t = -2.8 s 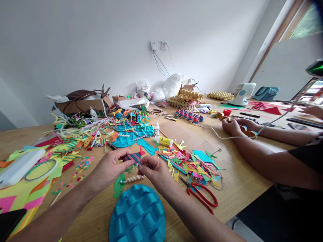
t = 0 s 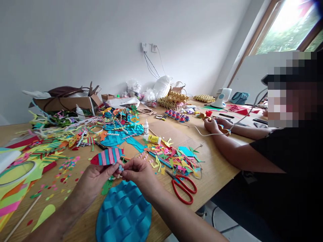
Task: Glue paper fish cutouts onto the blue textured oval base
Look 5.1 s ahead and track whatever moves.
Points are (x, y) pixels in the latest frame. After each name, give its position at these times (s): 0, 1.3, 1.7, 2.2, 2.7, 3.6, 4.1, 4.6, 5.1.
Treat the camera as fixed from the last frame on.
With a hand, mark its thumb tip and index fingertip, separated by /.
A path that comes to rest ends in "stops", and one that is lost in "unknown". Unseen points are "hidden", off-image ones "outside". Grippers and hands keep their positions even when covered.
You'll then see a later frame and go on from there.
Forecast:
red and blue striped paper fish with spiral stem: (108, 157) (101, 171) (112, 190) (94, 180) (95, 177) (122, 145) (132, 151) (148, 159) (125, 153)
glue bottle with yellow label: (153, 139) (153, 139) (150, 138) (156, 131) (153, 152) (149, 159) (165, 153) (180, 148) (175, 148)
left hand: (121, 164)/(121, 165) (114, 183)/(112, 183) (118, 197)/(118, 195) (109, 183)/(108, 184) (110, 185)/(108, 182) (134, 160)/(132, 156) (141, 168)/(140, 162) (155, 178)/(153, 174) (135, 170)/(133, 166)
right hand: (119, 173)/(123, 171) (154, 148)/(152, 143) (151, 143)/(154, 139) (159, 137)/(160, 131) (158, 155)/(157, 151) (155, 158)/(150, 158) (170, 155)/(168, 154) (186, 152)/(183, 150) (181, 152)/(181, 151)

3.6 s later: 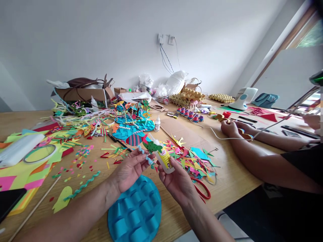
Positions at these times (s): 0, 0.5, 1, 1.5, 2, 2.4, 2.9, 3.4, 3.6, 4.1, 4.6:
red and blue striped paper fish with spiral stem: (136, 140) (145, 147) (160, 157) (138, 148) (112, 161) (100, 181) (92, 193) (84, 201) (83, 203) stops
glue bottle with yellow label: (164, 157) (180, 152) (198, 150) (193, 149) (172, 153) (161, 157) (146, 162) (137, 165) (136, 165) (134, 165) (133, 165)
left hand: (147, 156)/(145, 152) (154, 165)/(152, 159) (168, 177)/(166, 172) (149, 167)/(146, 163) (125, 175)/(123, 172) (115, 196)/(115, 192) (108, 207)/(108, 203) (103, 211)/(103, 208) (103, 214)/(101, 211) (103, 215)/(103, 208) (102, 214)/(101, 208)
right hand: (169, 157)/(163, 156) (185, 156)/(182, 154) (205, 154)/(200, 152) (200, 154)/(198, 153) (183, 152)/(181, 153) (163, 161)/(163, 157) (142, 171)/(146, 155) (130, 174)/(136, 161) (129, 175)/(135, 162) (127, 176)/(134, 162) (126, 175)/(133, 164)

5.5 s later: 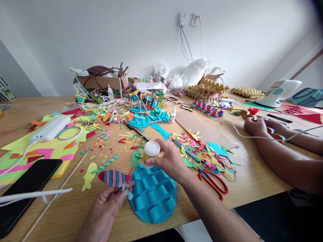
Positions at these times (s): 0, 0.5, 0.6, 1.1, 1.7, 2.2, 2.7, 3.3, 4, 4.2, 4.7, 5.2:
red and blue striped paper fish with spiral stem: (114, 178) (114, 178) (114, 178) (114, 179) (110, 173) (117, 166) (123, 167) stops
left hand: (128, 190)/(126, 186) (128, 189)/(127, 185) (129, 190)/(127, 184) (127, 189)/(127, 184) (119, 190)/(120, 187) (117, 189)/(111, 189) (123, 199)/(133, 196) (132, 197)/(144, 190) (150, 206)/(147, 199) stops
right hand: (144, 161)/(151, 153) (144, 159)/(151, 153) (144, 159)/(151, 153) (148, 155)/(155, 147) (147, 159)/(153, 148) (148, 159)/(153, 148) (147, 159)/(152, 148) (147, 158)/(153, 147) (147, 159)/(153, 148) (147, 158)/(154, 148) (146, 158)/(154, 151) (145, 157)/(153, 152)

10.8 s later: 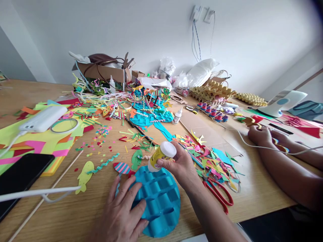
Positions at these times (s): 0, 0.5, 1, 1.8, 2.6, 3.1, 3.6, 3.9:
glue bottle with yellow label: (162, 155) (167, 156) (165, 155) (185, 158) (197, 164) (205, 169) (200, 171) (205, 182)
left hand: (151, 217)/(146, 205) (151, 216)/(146, 204) (148, 216)/(145, 205) (141, 219)/(146, 205) (130, 199)/(138, 194) (138, 173)/(142, 154) (154, 171)/(163, 144) (176, 175)/(181, 157)
right hand: (156, 160)/(163, 153) (166, 156)/(169, 148) (163, 158)/(167, 148) (182, 147)/(181, 145) (189, 149)/(186, 147) (187, 149)/(182, 148) (185, 152)/(179, 150) (182, 156)/(173, 156)

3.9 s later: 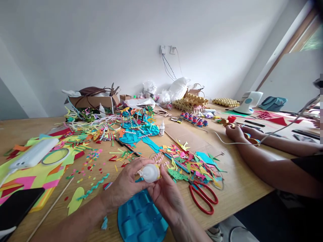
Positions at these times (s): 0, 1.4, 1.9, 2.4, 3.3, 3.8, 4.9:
red and blue striped paper fish with spiral stem: (113, 188) (113, 188) (113, 188) (113, 188) (113, 187) (115, 163) (125, 164)
glue bottle with yellow label: (150, 173) (157, 136) (155, 138) (155, 140) (157, 142) stops
left hand: (154, 181)/(157, 164) (104, 185)/(110, 178) unknown
right hand: (159, 163)/(153, 165) (163, 143)/(158, 137) (161, 142)/(157, 140) (160, 144)/(156, 138) (161, 146)/(153, 141) (121, 182)/(122, 190) (139, 168)/(137, 160)

